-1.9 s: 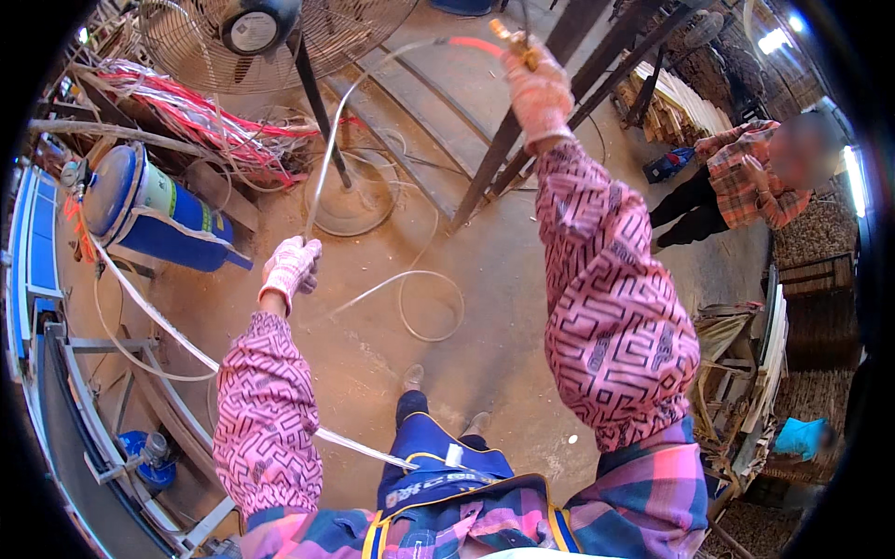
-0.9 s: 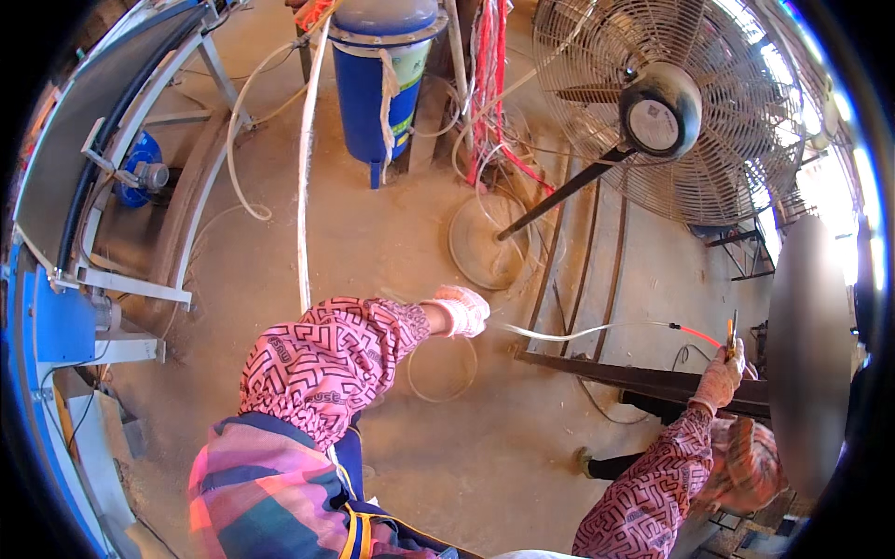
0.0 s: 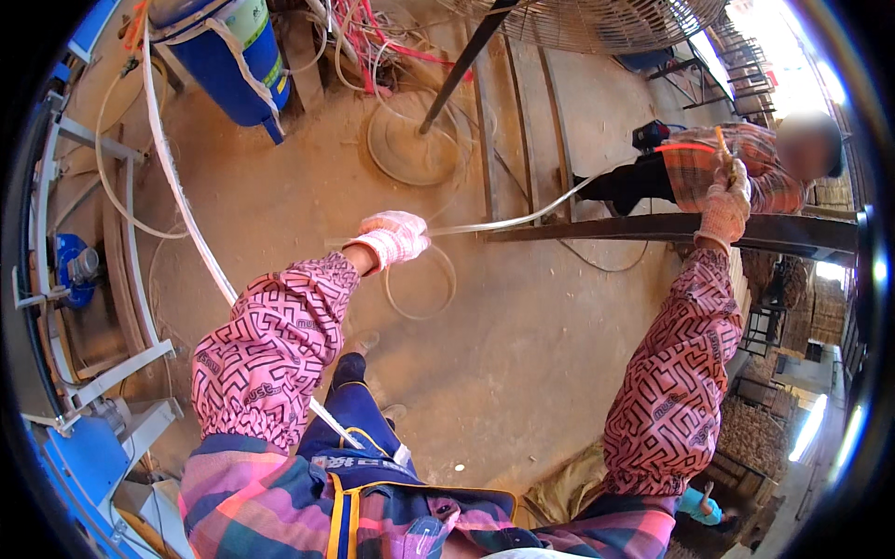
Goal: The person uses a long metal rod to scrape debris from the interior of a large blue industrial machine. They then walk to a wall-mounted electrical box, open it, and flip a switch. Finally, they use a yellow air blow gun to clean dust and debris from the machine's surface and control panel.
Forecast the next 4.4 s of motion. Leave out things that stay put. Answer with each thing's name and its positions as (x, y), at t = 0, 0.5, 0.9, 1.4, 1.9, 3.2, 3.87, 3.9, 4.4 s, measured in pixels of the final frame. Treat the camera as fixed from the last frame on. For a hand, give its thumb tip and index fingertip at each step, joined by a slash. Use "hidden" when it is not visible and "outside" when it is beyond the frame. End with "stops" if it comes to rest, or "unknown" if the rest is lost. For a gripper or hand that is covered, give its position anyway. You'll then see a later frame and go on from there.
clear air hose with red end: (489, 226) (456, 302) (456, 302) (456, 302) (456, 302) hidden hidden hidden hidden
left hand: (427, 241)/(415, 236) (460, 289)/(463, 260) (481, 417)/(480, 393) (334, 411)/(329, 390) (425, 461)/(431, 438) outside outside outside outside
right hand: (722, 166)/(734, 159) (502, 367)/(507, 350) (808, 282)/(808, 272) (487, 432)/(487, 433) (445, 489)/(439, 486) outside outside outside outside

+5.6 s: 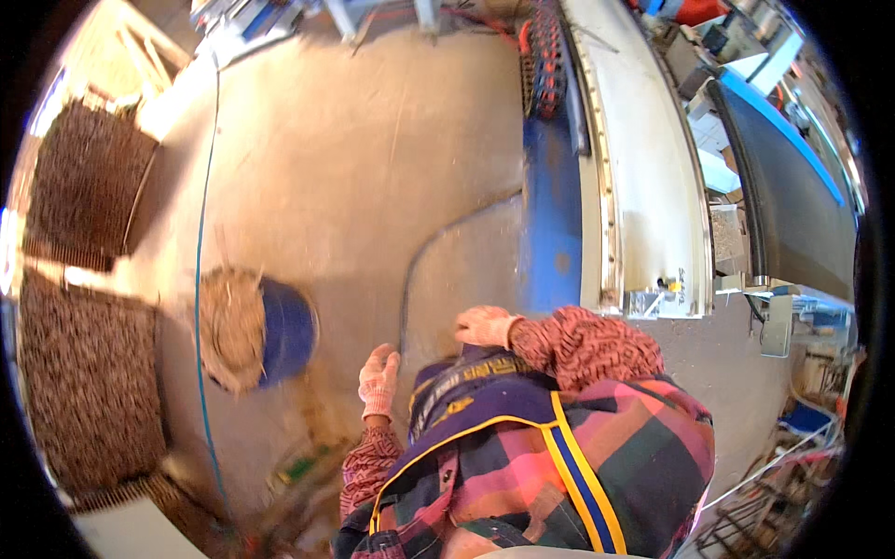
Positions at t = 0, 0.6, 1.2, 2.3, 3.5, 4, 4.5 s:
long flat metal rod: (593, 38) (593, 38) (593, 38) (457, 43) (309, 297) (379, 353) (288, 429)
left hand: (396, 355)/(388, 345) (427, 164)/(427, 164) (428, 55)/(428, 58) (427, 29)/(438, 40) (301, 271)/(312, 270) (323, 326)/(316, 327) (263, 393)/(268, 383)
right hand: (467, 336)/(459, 334) (501, 111)/(504, 116) (574, 41)/(582, 61) (447, 27)/(454, 32) (173, 359)/(179, 372) (113, 517)/(106, 522) unknown

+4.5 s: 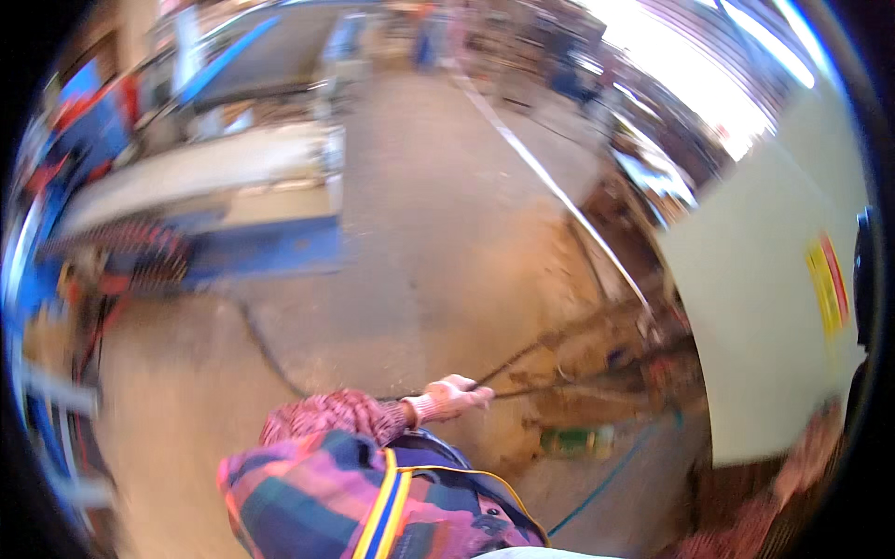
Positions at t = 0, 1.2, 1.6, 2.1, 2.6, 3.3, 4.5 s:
long flat metal rod: (515, 359) (506, 347) (499, 308) (495, 269) hidden hidden (534, 246)
grey electrical box door with warning label: (769, 286) (800, 300) (810, 307) (813, 369) (608, 69) (608, 69) (776, 358)
left hand: (493, 391)/(485, 406) (485, 385)/(473, 401) (480, 363)/(475, 382) (496, 325)/(504, 337) (416, 215)/(416, 210) (214, 308)/(221, 284) (539, 330)/(543, 341)

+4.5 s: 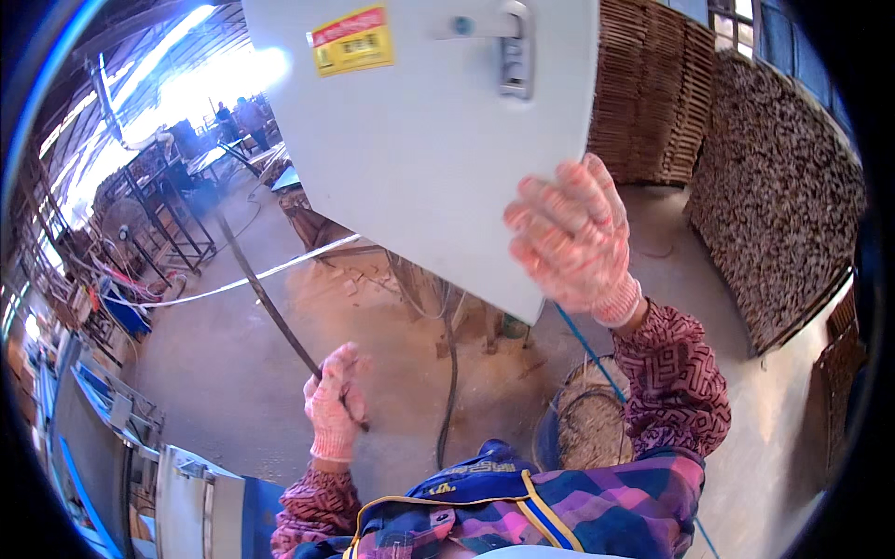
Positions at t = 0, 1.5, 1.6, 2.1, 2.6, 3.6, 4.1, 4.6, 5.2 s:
long flat metal rod: (284, 328) (329, 344) (332, 341) (344, 441) outside hidden hidden hidden hidden
grey electrical box door with warning label: (434, 119) (419, 68) (421, 68) (421, 68) hidden hidden hidden hidden hidden
left hand: (330, 363)/(351, 356) (365, 360)/(380, 358) (370, 357)/(386, 355) (371, 437)/(385, 431) outside unknown
right hand: (517, 241)/(503, 205) (524, 80)/(527, 49) (517, 100)/(524, 68) (446, 444)/(437, 444) outside unknown

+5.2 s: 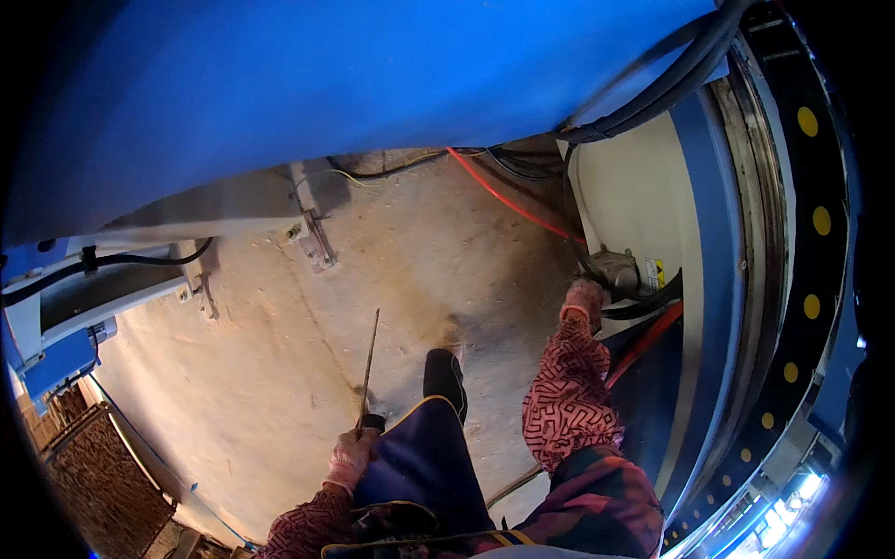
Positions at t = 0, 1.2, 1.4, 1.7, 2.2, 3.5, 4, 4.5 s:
long flat metal rod: (368, 372) (276, 426) (231, 471) (215, 505) (135, 463) (39, 308) (35, 241) (32, 212)
left hand: (374, 430)/(374, 438) (305, 480)/(314, 478) (272, 511)/(278, 503) (248, 533)/(257, 529) (161, 494)/(163, 489) (44, 323)/(51, 323) (37, 249)/(42, 253) (32, 217)/(37, 220)
right hand: (572, 301)/(579, 299) (324, 412)/(329, 397) (357, 394)/(357, 368) (249, 486)/(256, 464) (163, 427)/(163, 422) unknown

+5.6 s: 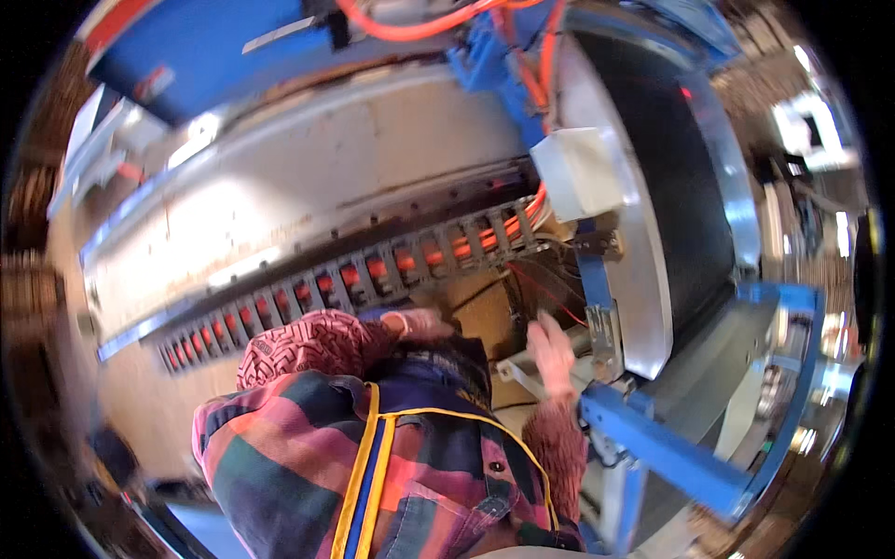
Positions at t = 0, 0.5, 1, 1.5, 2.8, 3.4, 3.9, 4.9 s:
long flat metal rod: (473, 296) (404, 360) (425, 412) (398, 371) (424, 506) (519, 552) outside outside
left hand: (442, 337)/(442, 335) (425, 390)/(423, 400) (447, 424)/(454, 434) (424, 382)/(437, 386) (461, 494)/(464, 486) (521, 543)/(526, 531) outside outside
right hand: (527, 329)/(535, 317) (469, 281)/(470, 277) (416, 243)/(421, 241) (423, 241)/(423, 234) (363, 409)/(361, 405) (465, 546)/(459, 540) outside outside

